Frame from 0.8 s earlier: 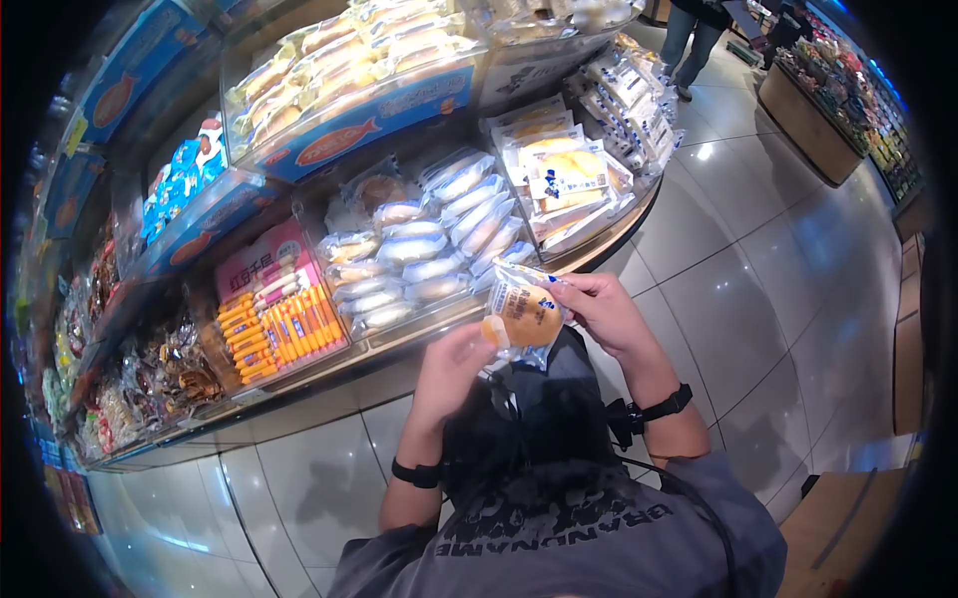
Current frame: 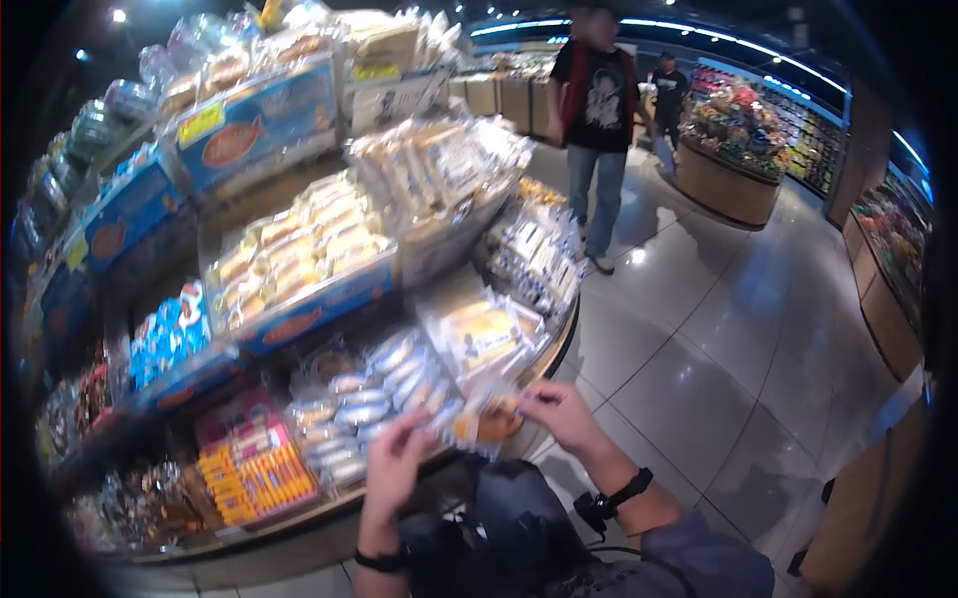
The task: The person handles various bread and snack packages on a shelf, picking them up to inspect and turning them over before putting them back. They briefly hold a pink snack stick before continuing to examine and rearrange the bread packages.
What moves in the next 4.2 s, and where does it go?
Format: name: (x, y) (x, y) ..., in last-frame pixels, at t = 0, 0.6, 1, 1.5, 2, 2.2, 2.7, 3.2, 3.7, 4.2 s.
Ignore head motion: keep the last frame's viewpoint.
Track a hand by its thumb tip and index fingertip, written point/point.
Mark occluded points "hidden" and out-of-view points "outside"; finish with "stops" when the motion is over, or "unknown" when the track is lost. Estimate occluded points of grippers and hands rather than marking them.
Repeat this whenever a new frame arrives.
golden bread in clear blue-trimmed wrapper: (489, 420) (566, 356) (554, 357) (528, 359) (373, 323) (353, 338) (374, 338) hidden hidden hidden
left hand: (424, 432)/(425, 414) (391, 362)/(380, 330) (401, 350)/(378, 323) (407, 373)/(396, 337) (374, 385)/(355, 356) (343, 392)/(336, 373) (336, 398)/(334, 385) (324, 398)/(321, 397) (298, 424)/(299, 398) (292, 437)/(287, 414)
right hand: (519, 402)/(514, 403) (586, 356)/(569, 352) (574, 357)/(553, 352) (545, 359)/(542, 338) (405, 320)/(384, 308) (381, 327)/(360, 324) (387, 330)/(371, 332) (375, 375)/(370, 371) (368, 379)/(357, 371) (329, 410)/(321, 404)

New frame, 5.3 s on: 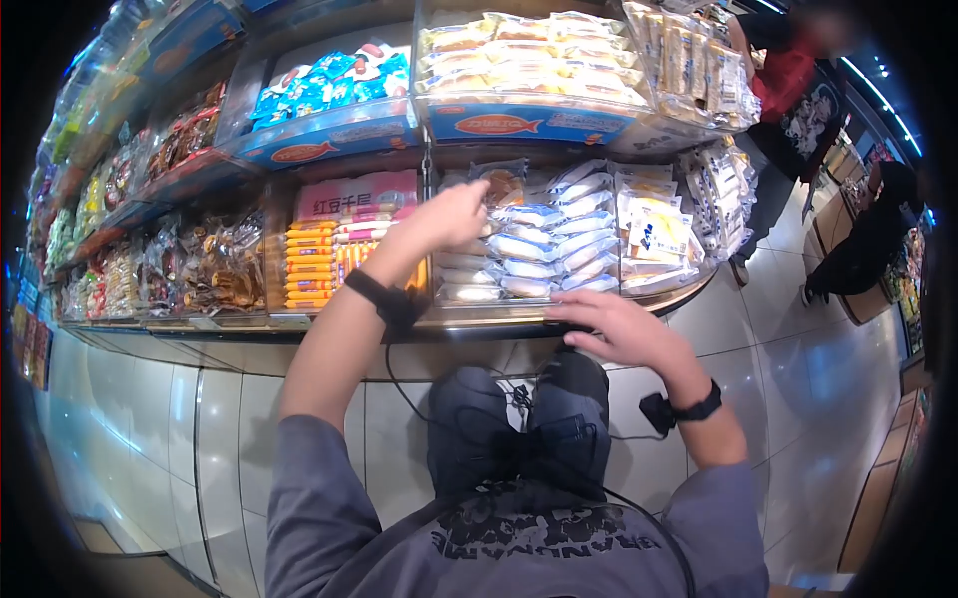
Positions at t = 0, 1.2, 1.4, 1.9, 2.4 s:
left hand: (486, 205)/(481, 184) (300, 355)/(289, 336) (337, 509)/(343, 512) (483, 581)/(489, 560) (529, 583)/(523, 584)
right hand: (570, 337)/(551, 307) (640, 414)/(629, 398) (661, 415)/(655, 408) (787, 271)/(777, 255) (702, 461)/(673, 429)

